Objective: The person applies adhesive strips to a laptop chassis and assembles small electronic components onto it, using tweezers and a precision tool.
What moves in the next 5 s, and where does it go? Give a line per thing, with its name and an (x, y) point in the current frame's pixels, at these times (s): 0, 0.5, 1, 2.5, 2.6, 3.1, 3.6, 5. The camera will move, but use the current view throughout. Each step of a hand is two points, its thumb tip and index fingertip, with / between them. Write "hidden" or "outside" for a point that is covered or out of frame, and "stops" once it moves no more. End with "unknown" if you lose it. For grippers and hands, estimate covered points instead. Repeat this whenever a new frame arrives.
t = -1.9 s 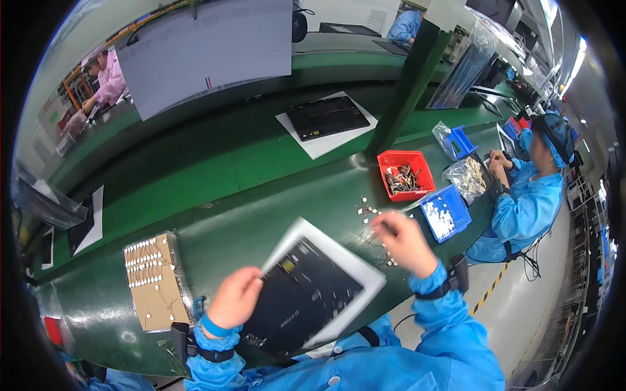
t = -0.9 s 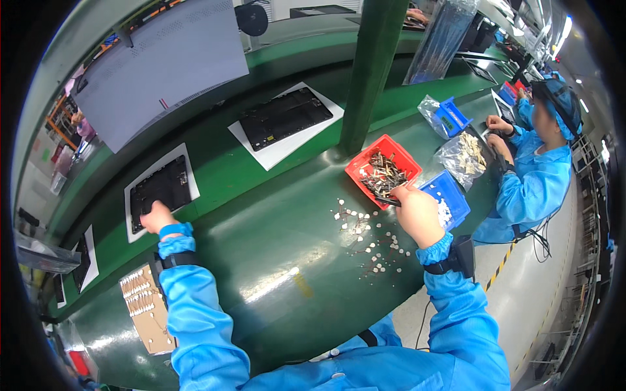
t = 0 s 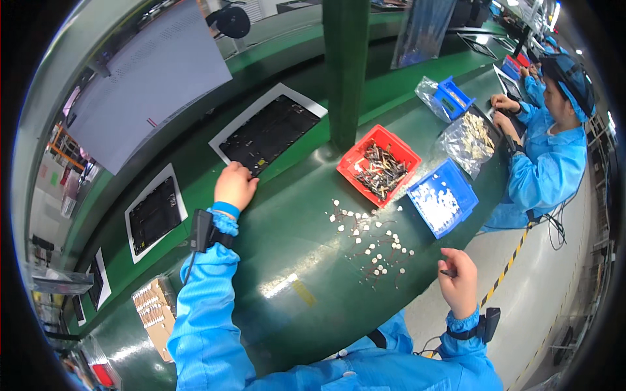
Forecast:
black chassis on white foam sheet: (268, 134) (264, 137) (256, 142) outside outside (294, 328) stops
black tweezers: (447, 273) (412, 270) hidden hidden hidden hidden (346, 340) (367, 156)
left hand: (252, 180)/(247, 176) (234, 187)/(231, 182) (230, 196)/(230, 193) (111, 330)/(108, 314) (157, 333)/(160, 316) (307, 268)/(304, 265) (312, 271)/(305, 267) (311, 279)/(305, 276)
right hand: (442, 264)/(444, 253) (415, 266)/(412, 256) (414, 255)/(418, 251) (415, 226)/(417, 224) (415, 227)/(418, 224) (383, 282)/(383, 278) (336, 345)/(336, 340) (373, 171)/(376, 160)

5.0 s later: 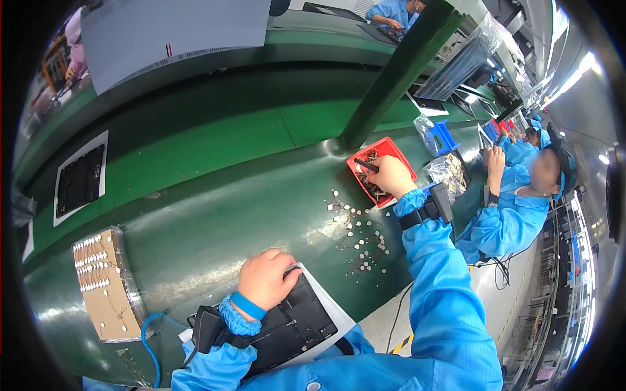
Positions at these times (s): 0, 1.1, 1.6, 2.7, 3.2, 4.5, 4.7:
black chassis on white foam sheet: (279, 325) (258, 333) (264, 327) stops
black tweezers: (367, 165) (346, 293) (318, 259) (307, 256) (314, 256) (321, 267) (322, 268)
left hand: (298, 272)/(291, 268) (301, 313)/(302, 306) (259, 295)/(258, 286) (260, 295)/(262, 285) (258, 294)/(261, 280) (263, 300)/(270, 285) (264, 300)/(269, 285)
right hand: (369, 180)/(374, 171) (311, 304)/(307, 292) (306, 269)/(314, 266) (305, 266)/(311, 259) (307, 262)/(308, 252) (300, 273)/(308, 265) (299, 273)/(307, 266)

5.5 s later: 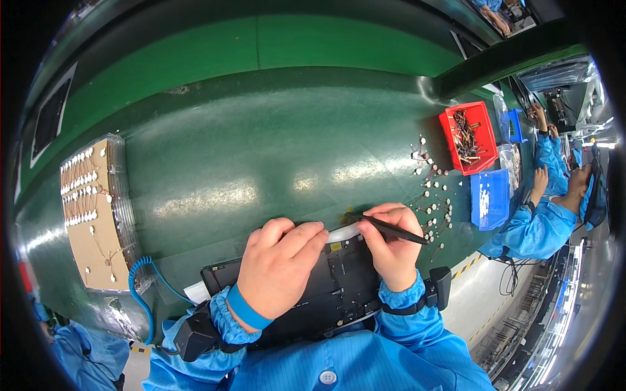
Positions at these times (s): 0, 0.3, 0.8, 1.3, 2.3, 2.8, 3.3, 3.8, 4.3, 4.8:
black chassis on white foam sheet: (298, 289) (299, 289) (299, 288) (298, 288) (297, 292) (296, 292) (296, 292) (292, 295) (283, 299) (281, 296)
black tweezers: (390, 229) (390, 229) (390, 230) (389, 232) (392, 224) (391, 226) (393, 228) (381, 251) (366, 248) (364, 246)
left hand: (304, 255)/(324, 237) (304, 256)/(324, 236) (305, 255)/(325, 236) (305, 256)/(325, 237) (307, 252)/(322, 235) (307, 253)/(322, 236) (307, 253)/(323, 235) (302, 249)/(310, 236) (294, 246)/(296, 243) (292, 245)/(297, 243)
right hand: (359, 226)/(373, 222) (358, 226)/(373, 222) (357, 226)/(374, 222) (357, 227)/(376, 223) (364, 222)/(377, 217) (362, 222)/(376, 222) (365, 224)/(378, 223) (355, 253)/(371, 244) (339, 247)/(355, 240) (336, 247)/(352, 240)

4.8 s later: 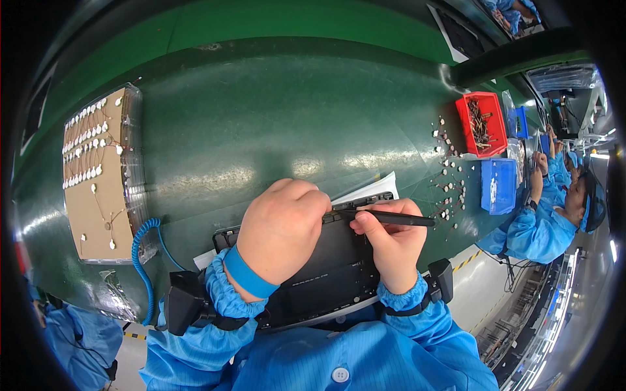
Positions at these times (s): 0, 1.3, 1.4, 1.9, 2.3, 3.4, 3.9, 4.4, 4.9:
black chassis on white foam sheet: (307, 262) (336, 281) (344, 283) (306, 30) (215, 0) outside stops
black tweezers: (387, 217) (382, 219) (389, 223) (495, 246) (494, 245) (470, 177) (484, 241) (479, 245) (509, 207)
small round component with wires: hidden hidden hidden hidden hidden (447, 165) (473, 204) (477, 211) (477, 211)
left hand: (316, 212)/(322, 209) (302, 210)/(304, 205) (303, 210)/(305, 206) (216, 8)/(225, 3) (193, 32)/(183, 33) (434, 165)/(440, 154) (468, 214)/(462, 211) (468, 222)/(465, 215) (473, 219)/(469, 212)
right hand: (359, 217)/(376, 210) (350, 215)/(361, 211) (357, 220)/(370, 215) (488, 240)/(495, 235) (491, 232)/(490, 231) (455, 176)/(460, 166) (474, 216)/(487, 209) (478, 221)/(488, 220) (505, 208)/(512, 200)

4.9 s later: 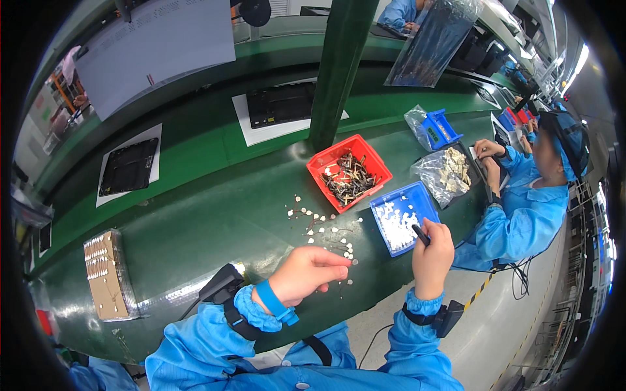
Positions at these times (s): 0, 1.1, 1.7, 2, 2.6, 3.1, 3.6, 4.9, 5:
black chassis on white foam sheet: (286, 105) (261, 112) (185, 120) (89, 204) (209, 331) (219, 330) (220, 329) (224, 324) (224, 326)
black tweezers: (422, 236) (313, 311) (294, 297) (241, 266) (301, 244) (279, 344) (267, 347) (350, 154) (350, 154)
left hand: (346, 272)/(348, 266) (218, 148)/(219, 145) (149, 116)/(135, 120) (48, 154)/(48, 132) (241, 278)/(241, 267) (240, 273)/(240, 268) (240, 275)/(241, 269) (237, 285)/(237, 278) (237, 285)/(238, 278)
right hand: (418, 239)/(420, 227) (290, 304)/(290, 299) (272, 297)/(268, 296) (223, 266)/(223, 265) (267, 259)/(269, 257) (269, 346)/(270, 342) (267, 349)/(271, 345) (346, 170)/(354, 164) (348, 168)/(355, 163)

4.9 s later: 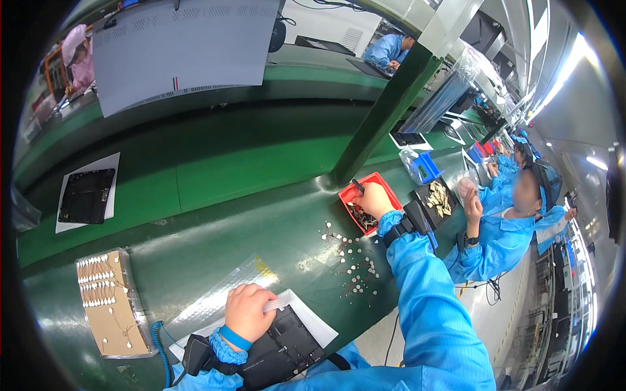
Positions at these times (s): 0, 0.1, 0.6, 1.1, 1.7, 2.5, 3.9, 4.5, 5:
black chassis on white foam sheet: (269, 349) (269, 350) (266, 351) (259, 352) (258, 356) (258, 356) (251, 354) stops
black tweezers: (358, 186) (358, 185) (390, 211) (295, 288) (325, 262) (294, 262) (296, 315) (288, 317) (289, 317)
small flex cable strip: hidden hidden (361, 229) (265, 286) hidden hidden hidden hidden hidden
left hand: (270, 308)/(271, 302) (270, 308)/(271, 302) (268, 303)/(270, 293) (265, 293)/(263, 287) (269, 306)/(270, 301) (270, 313)/(270, 307) (242, 320)/(236, 307) (240, 323)/(239, 322) (237, 328)/(243, 324)
right hand: (354, 199)/(360, 194) (356, 198)/(361, 193) (368, 222)/(367, 217) (287, 297)/(288, 290) (313, 259)/(310, 263) (278, 267)/(284, 260) (279, 319)/(287, 312) (273, 321)/(282, 315) (274, 321)/(283, 314)

